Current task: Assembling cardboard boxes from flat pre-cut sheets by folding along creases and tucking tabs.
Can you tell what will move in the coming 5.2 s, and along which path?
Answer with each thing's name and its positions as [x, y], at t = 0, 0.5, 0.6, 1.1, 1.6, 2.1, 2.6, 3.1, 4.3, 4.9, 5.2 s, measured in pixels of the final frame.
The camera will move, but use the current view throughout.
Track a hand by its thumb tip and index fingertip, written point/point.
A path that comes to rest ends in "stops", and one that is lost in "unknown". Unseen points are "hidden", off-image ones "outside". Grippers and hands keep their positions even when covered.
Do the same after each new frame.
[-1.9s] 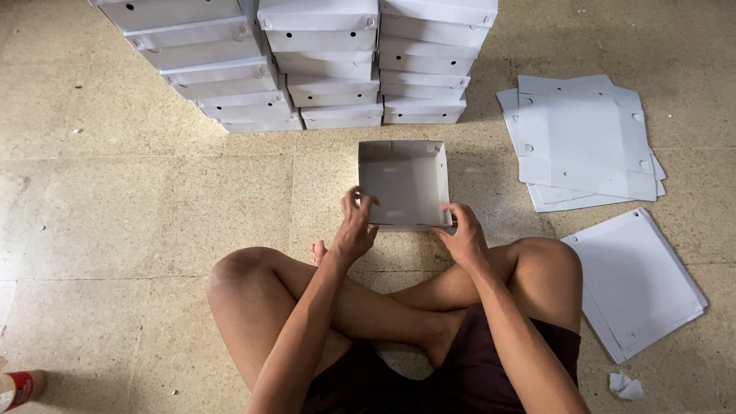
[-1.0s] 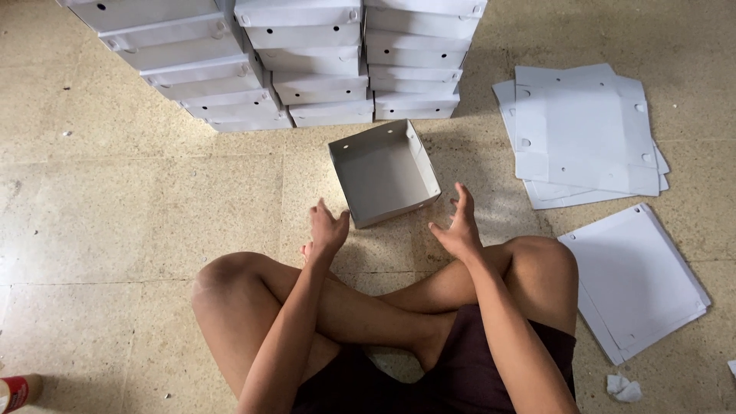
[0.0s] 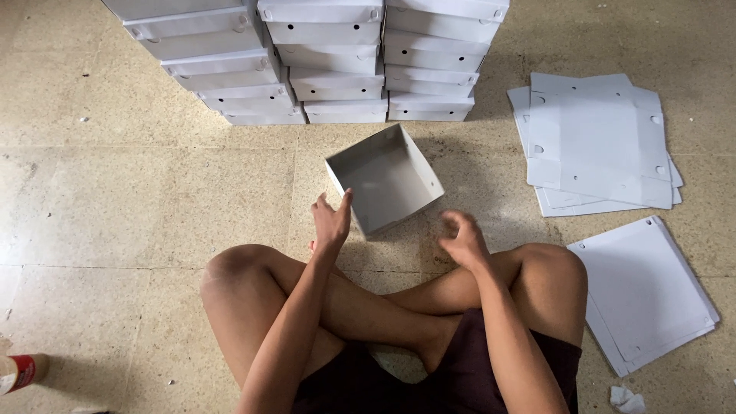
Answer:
deep open cardboard box: [385, 181] [396, 185] [396, 188] [383, 176] [302, 169] [278, 179] [282, 173] stops
shallow white cardboard lid: [644, 290] [644, 290] [644, 290] [644, 290] [644, 290] [644, 290] [644, 290] [643, 289] outside [431, 196] [435, 208]
left hand: [356, 191]/[325, 197] [378, 230]/[364, 202] [378, 229]/[367, 205] [384, 231]/[383, 209] [331, 219]/[321, 209] [321, 203]/[302, 204] [557, 238]/[567, 219] [579, 295]/[611, 285] [621, 218]/[618, 205] [392, 244]/[402, 202] [376, 258]/[391, 205]
right hand: [436, 244]/[444, 217] [426, 225]/[436, 210] [426, 223]/[434, 211] [417, 252]/[423, 205] [418, 248]/[426, 208] [449, 220]/[465, 190] [616, 320]/[647, 303] [606, 325]/[632, 313] outside [478, 204]/[477, 215] [471, 214]/[476, 215]

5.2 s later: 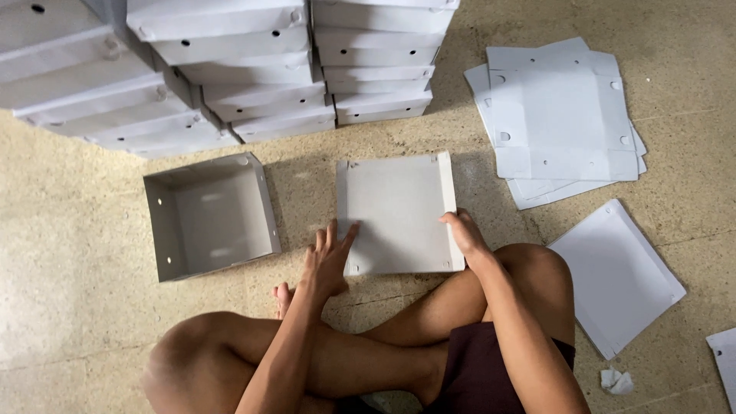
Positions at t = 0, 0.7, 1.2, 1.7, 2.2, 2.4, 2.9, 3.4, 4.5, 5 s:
shallow white cardboard lid: [399, 215] [381, 180] [379, 186] [385, 191] [380, 183] [377, 182] [385, 180] [400, 188] [363, 192] [359, 197]
left hand: [344, 285]/[351, 224] [330, 223]/[330, 216] [322, 222]/[315, 211] [341, 227]/[327, 213] [344, 225]/[325, 210] [335, 222]/[323, 213] [349, 227]/[331, 212] [378, 252]/[367, 230] [395, 257]/[394, 242] [403, 257]/[398, 239]
right hand: [438, 218]/[443, 215] [447, 211]/[447, 188] [446, 232]/[427, 211] [427, 232]/[435, 210] [426, 229]/[436, 205] [424, 229]/[433, 205] [438, 217]/[444, 193] [472, 199]/[469, 194] [402, 252]/[404, 249] [407, 249]/[405, 247]

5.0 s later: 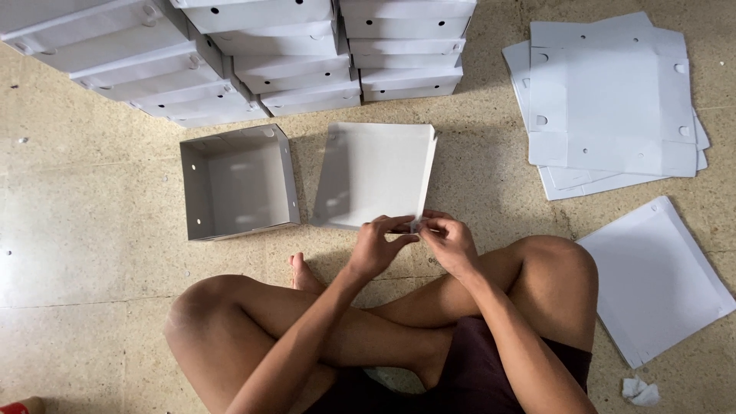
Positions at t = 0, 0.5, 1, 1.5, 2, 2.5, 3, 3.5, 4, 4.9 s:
shallow white cardboard lid: [376, 175] [369, 178] [366, 180] [358, 183] [389, 211] [377, 233] [377, 230] [380, 227] [387, 228] [377, 169]
left hand: [414, 239]/[412, 221] [423, 228]/[420, 220] [420, 229]/[419, 221] [416, 227]/[417, 217] [426, 266]/[432, 252] [436, 190]/[429, 188] [430, 200]/[429, 195] [424, 195]/[426, 193] [435, 193]/[435, 187] [340, 230]/[344, 228]
right hand: [419, 232]/[418, 230] [423, 223]/[426, 222] [423, 227]/[426, 225] [425, 228]/[417, 223] [442, 202]/[447, 184] [434, 209]/[431, 196] [439, 196]/[438, 194] [432, 198]/[433, 195] [438, 196]/[439, 187] [424, 222]/[424, 218]

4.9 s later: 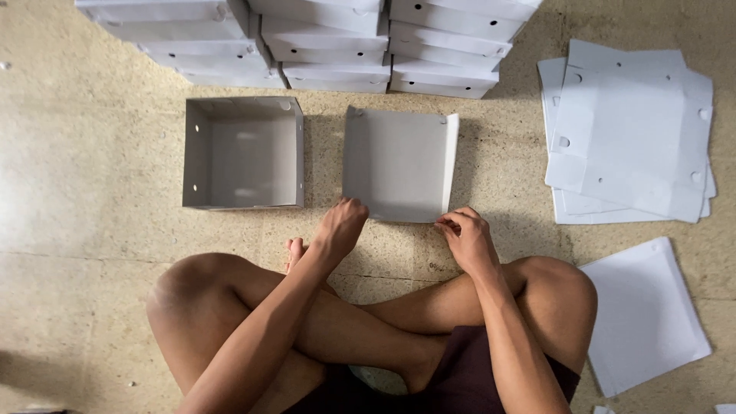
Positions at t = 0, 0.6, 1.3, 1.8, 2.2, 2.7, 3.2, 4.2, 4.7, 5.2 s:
shallow white cardboard lid: [399, 164] [393, 180] [391, 197] [405, 202] [407, 205] [406, 219] [418, 197] [376, 195] [369, 197] [370, 195]
left hand: [351, 221]/[356, 219] [359, 234]/[361, 224] [352, 173]/[346, 148] [350, 151]/[360, 149] [353, 147]/[357, 136] [346, 150]/[361, 155] [416, 252]/[437, 240] [412, 260]/[423, 235] [411, 251]/[415, 236] [408, 253]/[413, 238]
right hand: [440, 226]/[440, 222] [436, 226]/[443, 230] [445, 168]/[454, 149] [456, 154]/[451, 146] [462, 152]/[454, 146] [460, 153]/[445, 160] [488, 175]/[477, 179] [428, 243]/[423, 234] [424, 242]/[417, 245] [418, 250]/[417, 248]

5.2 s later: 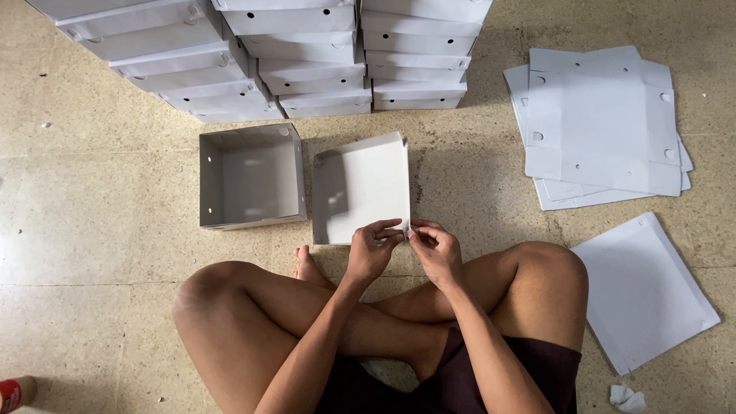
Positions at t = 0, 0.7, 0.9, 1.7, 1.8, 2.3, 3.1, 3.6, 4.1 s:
shallow white cardboard lid: [361, 191] [379, 222] [374, 230] [370, 227] [371, 226] [368, 228] [376, 235] [392, 225] [384, 219]
left hand: [400, 239]/[404, 225] [410, 280]/[413, 272] [419, 218]/[408, 208] [417, 209]/[419, 204] [418, 210]/[420, 205] [411, 206]/[414, 204] [425, 218]/[427, 215] [435, 224]/[439, 220] [434, 221]/[435, 217]
right hand: [411, 237]/[410, 236] [430, 216]/[438, 198] [432, 221]/[436, 202] [428, 207]/[427, 206] [429, 207]/[427, 206] [421, 210]/[419, 207] [435, 218]/[436, 196] [448, 225]/[445, 207] [444, 230]/[437, 215]

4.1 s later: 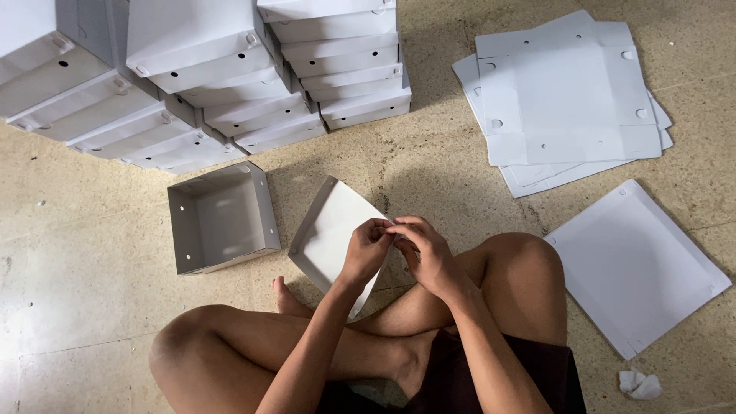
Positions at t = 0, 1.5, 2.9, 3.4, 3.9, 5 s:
shallow white cardboard lid: [342, 241] [364, 201] [365, 215] [381, 199] [364, 200] [362, 204]
left hand: [393, 234]/[396, 230] [332, 253]/[334, 252] [309, 222]/[311, 217] [345, 238]/[328, 221] [337, 234]/[321, 211] [314, 222]/[311, 210]
right hand: [399, 242]/[389, 229] [410, 242]/[409, 243] [408, 223]/[448, 196] [427, 218]/[449, 208] [411, 228]/[417, 214] [402, 228]/[422, 208]

